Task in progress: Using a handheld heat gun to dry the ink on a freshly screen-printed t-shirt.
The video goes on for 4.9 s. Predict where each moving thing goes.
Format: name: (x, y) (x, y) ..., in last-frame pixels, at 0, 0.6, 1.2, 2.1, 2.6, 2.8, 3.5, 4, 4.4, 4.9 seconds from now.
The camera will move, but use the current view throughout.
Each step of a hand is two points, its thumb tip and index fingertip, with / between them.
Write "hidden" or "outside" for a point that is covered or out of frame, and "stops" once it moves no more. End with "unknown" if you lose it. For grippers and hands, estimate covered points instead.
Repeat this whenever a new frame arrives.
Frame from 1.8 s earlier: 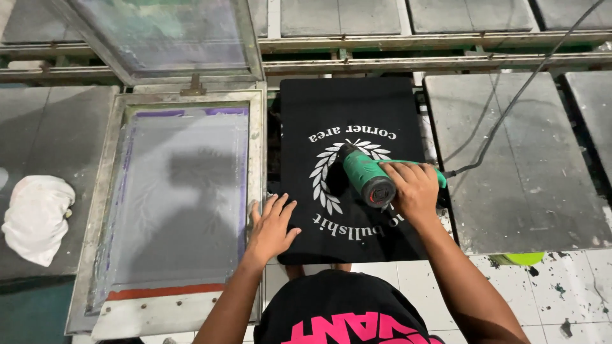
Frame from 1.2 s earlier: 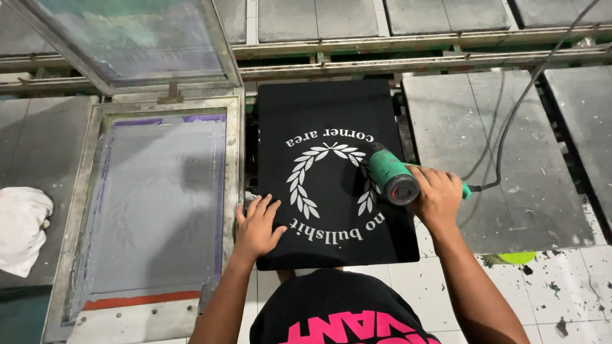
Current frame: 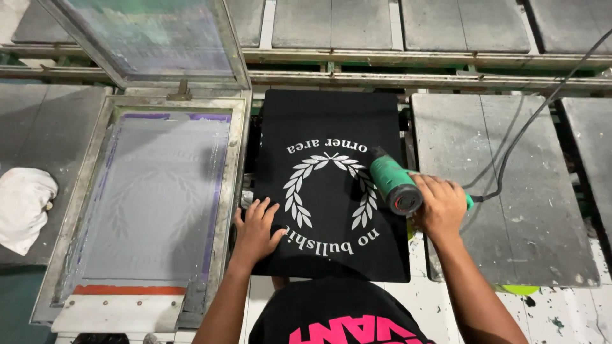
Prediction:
green corded heat gun: (394, 183) (389, 187) (382, 195) (373, 193) (341, 184) (326, 184) (307, 184) (306, 186) (299, 188) (339, 185)
left hand: (285, 231)/(277, 206) (279, 230)/(275, 205) (273, 231)/(274, 206) (269, 234)/(271, 211) (269, 237)/(270, 214) (267, 238)/(269, 216) (266, 240)/(267, 215) (266, 240)/(267, 215) (262, 241)/(264, 217) (268, 239)/(269, 215)
right hand: (416, 191)/(411, 174) (411, 196)/(407, 179) (401, 203)/(399, 188) (397, 199)/(391, 188) (365, 191)/(356, 174) (347, 184)/(338, 172) (325, 184)/(319, 172) (320, 189)/(318, 176) (312, 189)/(311, 176) (360, 189)/(353, 176)

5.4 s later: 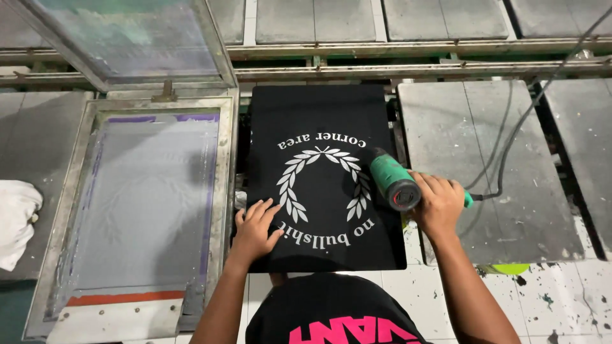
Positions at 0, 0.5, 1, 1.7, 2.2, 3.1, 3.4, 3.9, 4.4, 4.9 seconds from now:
green corded heat gun: (394, 181) (382, 196) (329, 212) (318, 252) (332, 270) (405, 280) (410, 275) (402, 279) (406, 290) (379, 294)
left hand: (282, 231)/(279, 207) (276, 243)/(268, 219) (262, 260)/(255, 234) (249, 277)/(248, 251) (250, 277)/(249, 253) (300, 299)/(297, 274) (302, 300)/(298, 275) (289, 289)/(284, 265) (276, 272)/(274, 249) (269, 262)/(269, 239)
right hand: (413, 186)/(408, 173) (399, 199)/(396, 185) (346, 208)/(339, 196) (333, 248)/(331, 236) (351, 267)/(347, 257) (425, 279)/(421, 268) (431, 275)/(428, 265) (423, 277)/(419, 268) (427, 291)/(422, 280) (401, 292)/(393, 279)

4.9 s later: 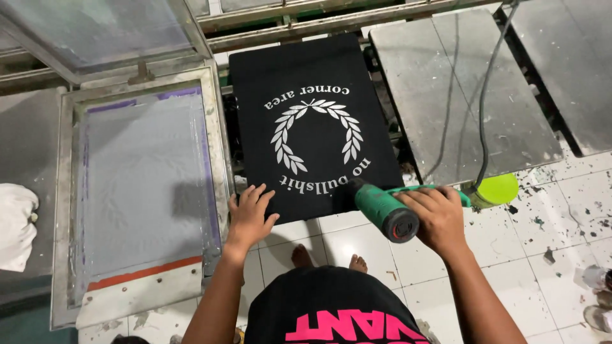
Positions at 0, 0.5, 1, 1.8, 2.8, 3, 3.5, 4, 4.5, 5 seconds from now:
green corded heat gun: (385, 211) (348, 202) (322, 200) (327, 181) (289, 137) (295, 129) (297, 124) (358, 104) (396, 104) (381, 106)
left hand: (277, 214)/(272, 194) (265, 221)/(258, 201) (262, 227)/(252, 206) (254, 215)/(245, 197) (256, 212)/(248, 186) (261, 204)/(252, 179) (270, 186)/(258, 166) (276, 175)/(264, 156) (281, 176)/(270, 156) (273, 189)/(262, 168)
right hand: (405, 206)/(396, 194) (362, 195)/(357, 185) (338, 192)/(331, 183) (341, 180)/(338, 164) (307, 131)/(299, 124) (314, 125)/(305, 115) (318, 119)/(306, 108) (378, 104)/(369, 91) (418, 100)/(410, 90) (400, 104)/(395, 92)

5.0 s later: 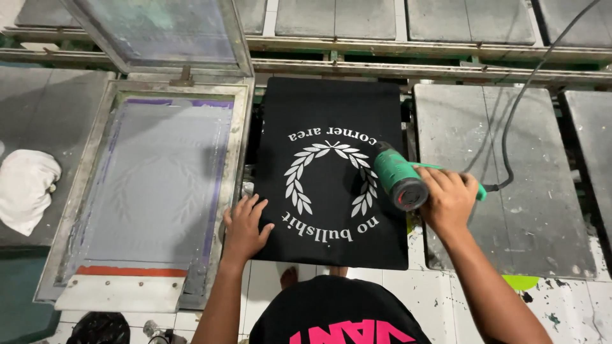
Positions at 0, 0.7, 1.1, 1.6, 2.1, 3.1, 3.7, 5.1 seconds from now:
green corded heat gun: (399, 178) (324, 180) (290, 188) (287, 219) (303, 221) (350, 227) (393, 237) (394, 242)
left hand: (272, 225)/(266, 201) (257, 242)/(252, 218) (250, 255)/(247, 226) (247, 266)/(248, 243) (246, 272)/(247, 249) (275, 262)/(272, 238) (298, 267)/(294, 243) (285, 265)/(282, 241)
right hand: (419, 182)/(417, 169) (346, 180)/(338, 169) (310, 186)/(304, 177) (305, 219)/(303, 209) (322, 223)/(318, 212) (369, 228)/(366, 219) (417, 241)/(412, 230) (414, 246)/(412, 237)

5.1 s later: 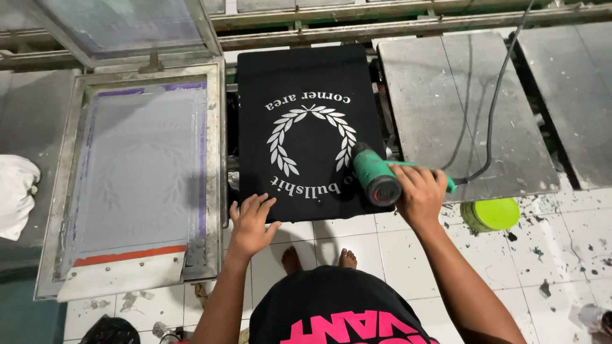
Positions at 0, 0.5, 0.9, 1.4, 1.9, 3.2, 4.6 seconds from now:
green corded heat gun: (376, 176) (369, 199) (365, 205) (383, 211) (407, 218) (293, 229) (387, 214)
left hand: (279, 223)/(274, 201) (275, 220)/(271, 198) (275, 221)/(271, 199) (277, 222)/(273, 201) (271, 225)/(264, 232) (217, 242)/(216, 228) (261, 226)/(261, 213)
right hand: (394, 175)/(391, 167) (389, 196)/(384, 189) (384, 205)/(381, 195) (402, 210)/(399, 201) (427, 215)/(421, 206) (306, 222)/(304, 215) (407, 211)/(402, 202)

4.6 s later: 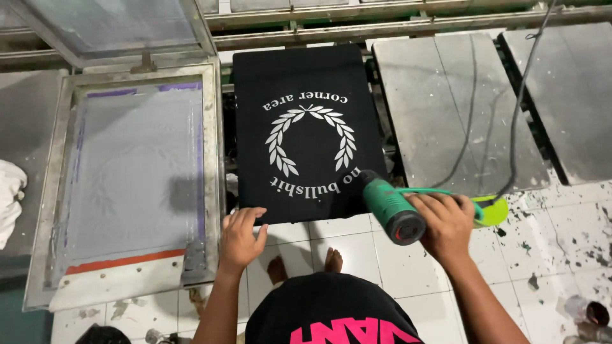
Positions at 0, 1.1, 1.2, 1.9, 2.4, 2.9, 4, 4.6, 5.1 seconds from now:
green corded heat gun: (393, 210) (308, 147) (305, 157) (292, 133) (273, 115) (340, 105) (399, 65) (408, 44) outside
left hand: (265, 226)/(264, 213) (236, 201)/(231, 177) (233, 196)/(228, 171) (225, 179)/(221, 154) (227, 182)/(223, 157) (250, 176)/(250, 152) (316, 157)/(311, 131) (300, 158)/(303, 135) (326, 146)/(325, 119)
right hand: (413, 207)/(408, 198) (326, 148)/(320, 131) (321, 156)/(313, 141) (308, 130)/(302, 120) (290, 114)/(283, 102) (366, 108)/(364, 100) (423, 66)/(428, 59) (439, 44)/(432, 36) outside

